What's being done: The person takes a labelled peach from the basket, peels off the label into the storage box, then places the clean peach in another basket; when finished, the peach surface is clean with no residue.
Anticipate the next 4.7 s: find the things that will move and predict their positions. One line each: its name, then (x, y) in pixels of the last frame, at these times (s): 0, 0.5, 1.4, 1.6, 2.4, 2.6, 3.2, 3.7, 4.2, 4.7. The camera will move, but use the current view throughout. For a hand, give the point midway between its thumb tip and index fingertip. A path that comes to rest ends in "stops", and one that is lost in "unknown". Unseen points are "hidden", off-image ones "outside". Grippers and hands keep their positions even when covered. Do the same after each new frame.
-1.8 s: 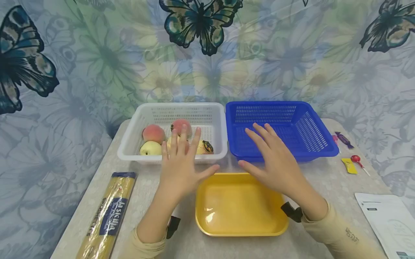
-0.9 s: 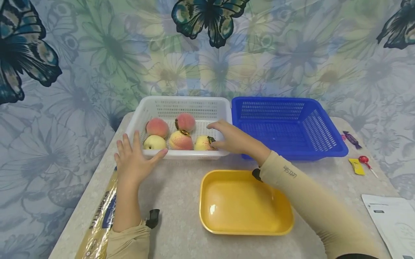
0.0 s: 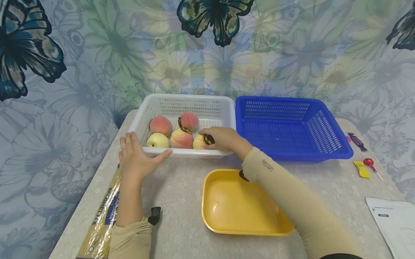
yellow-pink peach: (204, 142) (204, 143) (207, 133) (208, 128) (225, 130) (232, 132) (247, 138) (253, 142) (258, 145) (259, 151)
round fruit label: (209, 139) (208, 139) (209, 132) (211, 127) (228, 129) (236, 130) (251, 137) (257, 141) (263, 144) (264, 150)
right hand: (196, 141) (197, 140) (198, 133) (200, 128) (214, 130) (222, 132) (236, 138) (241, 141) (246, 144) (248, 150)

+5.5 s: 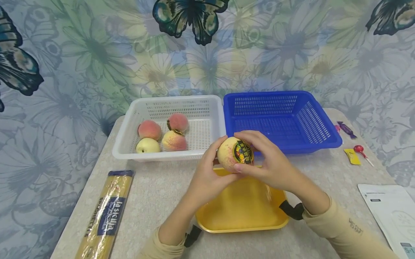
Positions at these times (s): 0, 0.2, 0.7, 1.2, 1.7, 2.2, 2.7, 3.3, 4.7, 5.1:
yellow-pink peach: (234, 155) (232, 154) (232, 155) (232, 155) (232, 155) (230, 154) (230, 155) (230, 155) hidden (216, 147)
round fruit label: (243, 153) (241, 152) (243, 154) (243, 153) (242, 147) (239, 143) (244, 146) (249, 144) (249, 190) (247, 191)
right hand: (229, 152) (232, 152) (232, 156) (233, 154) (238, 152) (240, 151) (240, 154) (249, 149) (246, 189) (248, 192)

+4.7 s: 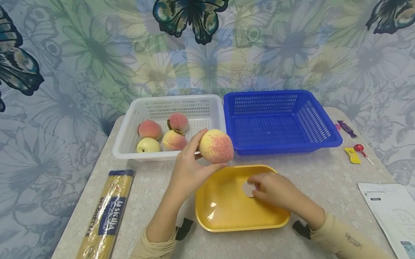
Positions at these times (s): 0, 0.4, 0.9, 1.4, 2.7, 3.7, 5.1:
yellow-pink peach: hidden (216, 146) (215, 146) (217, 147) (265, 129) (304, 120) (308, 132)
right hand: (246, 188) (249, 192) (246, 191) (245, 188) (324, 137) stops

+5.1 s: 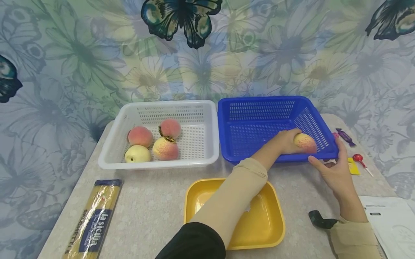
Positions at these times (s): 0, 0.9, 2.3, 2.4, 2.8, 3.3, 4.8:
yellow-pink peach: (305, 144) (288, 131) stops
round fruit label: (170, 140) (170, 140) (170, 140) (170, 140) (170, 140) (170, 140) (163, 146)
left hand: (299, 140) (329, 120) (120, 149) (119, 149) (117, 151) unknown
right hand: (319, 147) (319, 147) (264, 129) (246, 127) (182, 138) (159, 142) (154, 151)

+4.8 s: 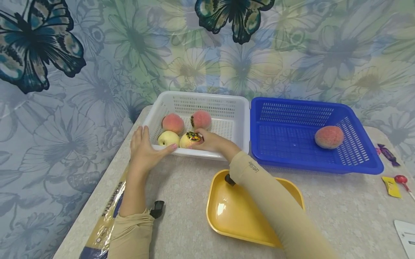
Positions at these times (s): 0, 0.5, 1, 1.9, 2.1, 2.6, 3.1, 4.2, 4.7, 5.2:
yellow-pink peach: (191, 141) (192, 141) (193, 139) (195, 134) (199, 135) (215, 138) (229, 146) (233, 154) (229, 154) (230, 156)
round fruit label: (194, 136) (195, 137) (195, 135) (195, 131) (199, 132) (218, 135) (233, 144) (242, 148) stops

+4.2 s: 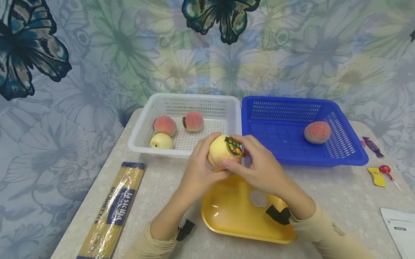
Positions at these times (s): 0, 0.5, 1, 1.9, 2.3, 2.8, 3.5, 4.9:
round fruit label: (233, 146) (230, 147) (230, 147) (245, 146) (255, 148) (265, 176) (246, 199) (243, 198)
left hand: (222, 151) (221, 152) (222, 154) (226, 160) (223, 157) stops
right hand: (220, 150) (227, 151) (228, 152) (247, 144) (254, 150) (262, 178) (242, 199) (253, 188)

